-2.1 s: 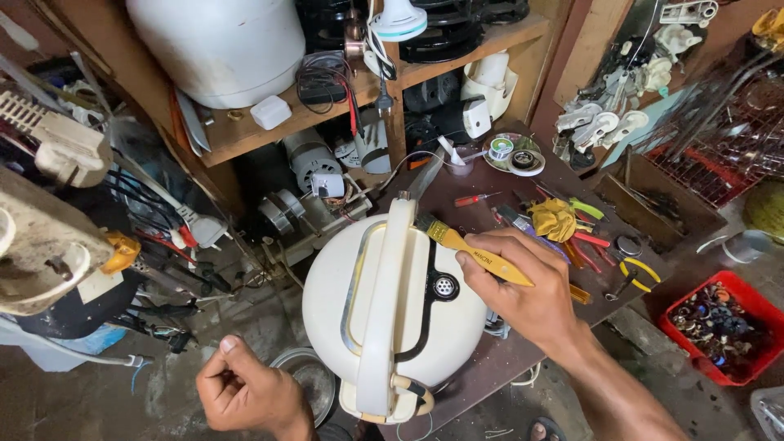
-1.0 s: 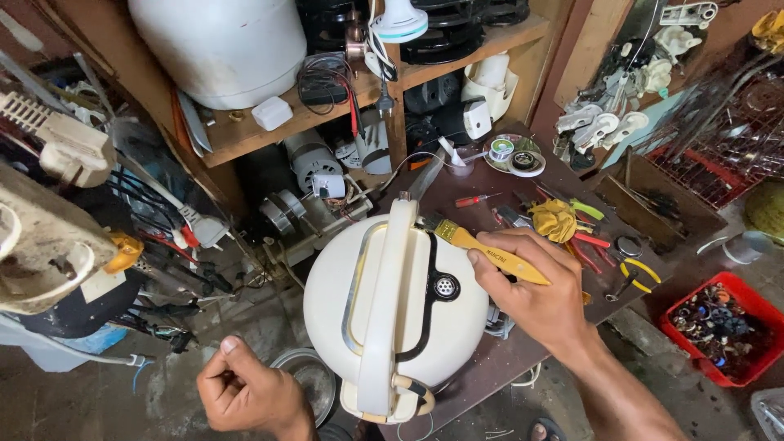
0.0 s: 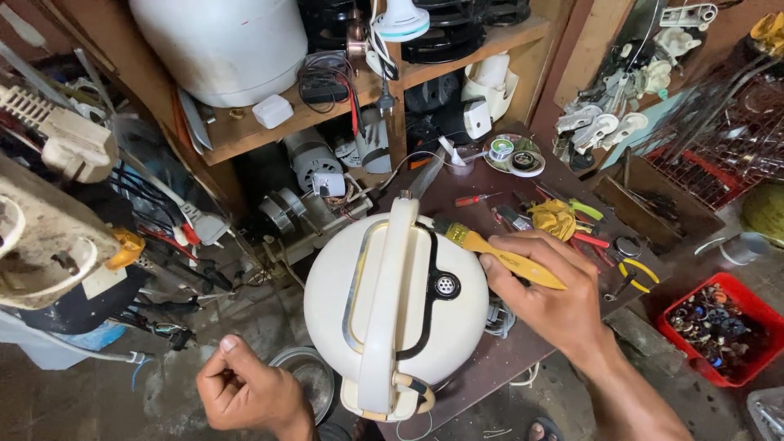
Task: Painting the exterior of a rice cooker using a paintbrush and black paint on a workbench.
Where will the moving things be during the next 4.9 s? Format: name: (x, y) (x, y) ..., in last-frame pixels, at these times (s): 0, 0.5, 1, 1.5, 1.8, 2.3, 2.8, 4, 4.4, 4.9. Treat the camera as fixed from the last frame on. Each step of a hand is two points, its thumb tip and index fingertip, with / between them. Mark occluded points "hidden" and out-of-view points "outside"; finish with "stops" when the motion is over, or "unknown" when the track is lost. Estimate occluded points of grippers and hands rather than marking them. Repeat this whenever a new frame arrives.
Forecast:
yellow-handled paintbrush: (497, 254) (487, 250) (492, 253) (494, 256) (493, 251) (481, 249) stops
right hand: (490, 264)/(497, 242) (480, 259)/(485, 240) (484, 263)/(491, 244) (486, 265)/(492, 245) (486, 259)/(493, 240) (475, 258)/(480, 240) (469, 256)/(473, 236) stops

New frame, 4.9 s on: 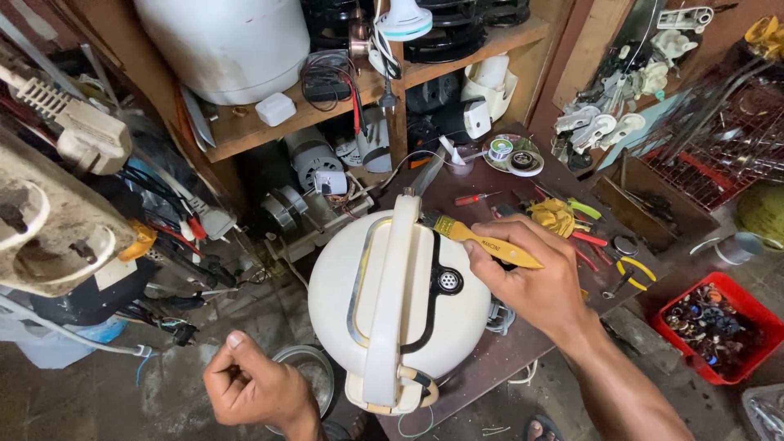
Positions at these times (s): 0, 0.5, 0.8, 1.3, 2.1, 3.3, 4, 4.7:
yellow-handled paintbrush: (481, 241) (486, 246) (489, 249) (494, 251) (500, 262) (529, 365) (531, 362) (534, 357)
right hand: (475, 249)/(480, 231) (478, 253)/(485, 235) (481, 256)/(488, 238) (483, 258)/(490, 241) (490, 269)/(498, 252) (518, 381)/(526, 350) (523, 379)/(523, 349) (528, 375)/(525, 348)

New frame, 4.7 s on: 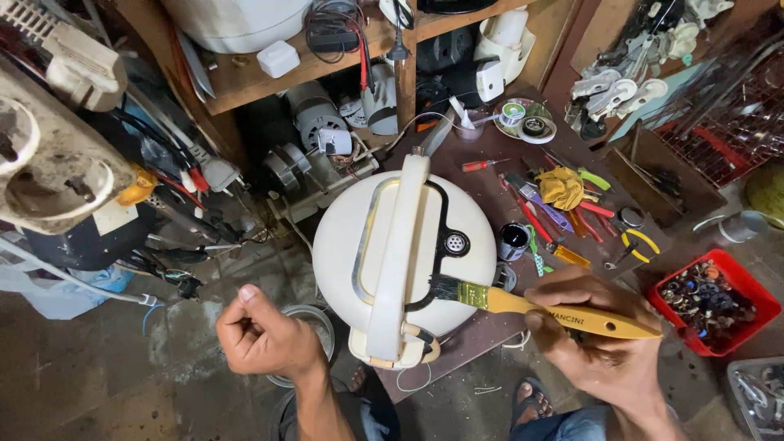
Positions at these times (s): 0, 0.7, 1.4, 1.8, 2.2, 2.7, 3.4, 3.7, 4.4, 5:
yellow-handled paintbrush: (541, 310) (641, 290) (670, 293) (656, 293) (661, 297) (586, 292) (538, 279) (534, 274) (541, 265) (542, 262)
right hand: (534, 327)/(534, 301) (646, 304)/(666, 281) (713, 323)/(709, 294) (701, 318)/(692, 295) (707, 322)/(698, 306) (606, 300)/(606, 276) (537, 287)/(533, 267) (529, 286)/(531, 262) (532, 274)/(536, 256) (534, 274)/(535, 254)

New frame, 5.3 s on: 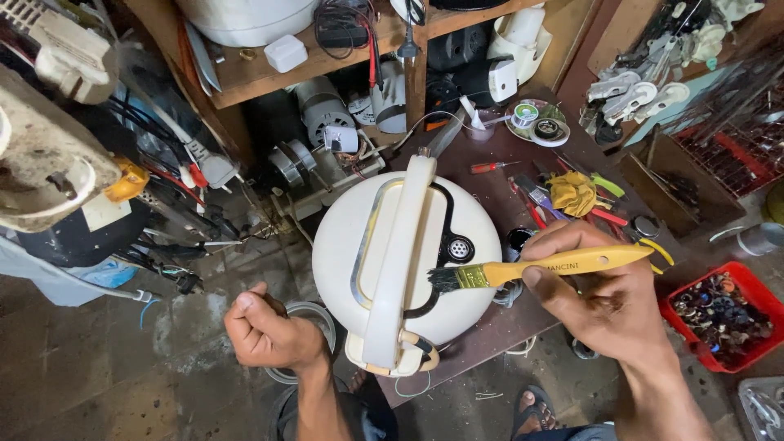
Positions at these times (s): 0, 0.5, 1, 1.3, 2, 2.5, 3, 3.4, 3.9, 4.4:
yellow-handled paintbrush: (539, 267) (549, 255) (538, 266) (522, 288) (534, 234) (540, 261) (564, 251) (604, 271) (577, 292) (559, 289)
right hand: (529, 280)/(529, 264) (541, 260)/(539, 249) (520, 270)/(519, 265) (496, 291)/(507, 287) (532, 230)/(530, 226) (540, 261)/(538, 252) (576, 251)/(575, 235) (641, 287)/(633, 280) (599, 306)/(615, 277) (564, 293)/(584, 280)

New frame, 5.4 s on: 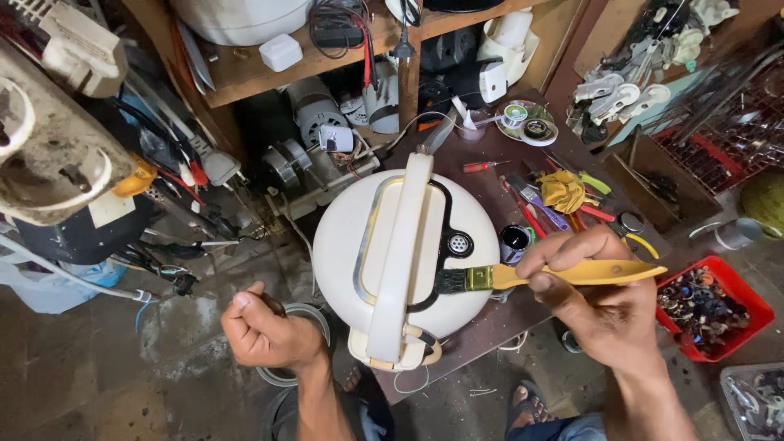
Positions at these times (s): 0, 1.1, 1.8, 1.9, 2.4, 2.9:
yellow-handled paintbrush: (548, 276) (543, 275) (559, 276) (555, 278) (652, 280) (708, 302)
left hand: (239, 300)/(260, 290) (235, 302)/(258, 289) (236, 301)/(256, 291) (234, 301)/(257, 290) (227, 305)/(250, 292) (359, 206)/(368, 199)
right hand: (536, 285)/(557, 268) (529, 284)/(548, 267) (549, 282)/(569, 266) (539, 285)/(562, 266) (680, 295)/(697, 291) (756, 319)/(756, 292)

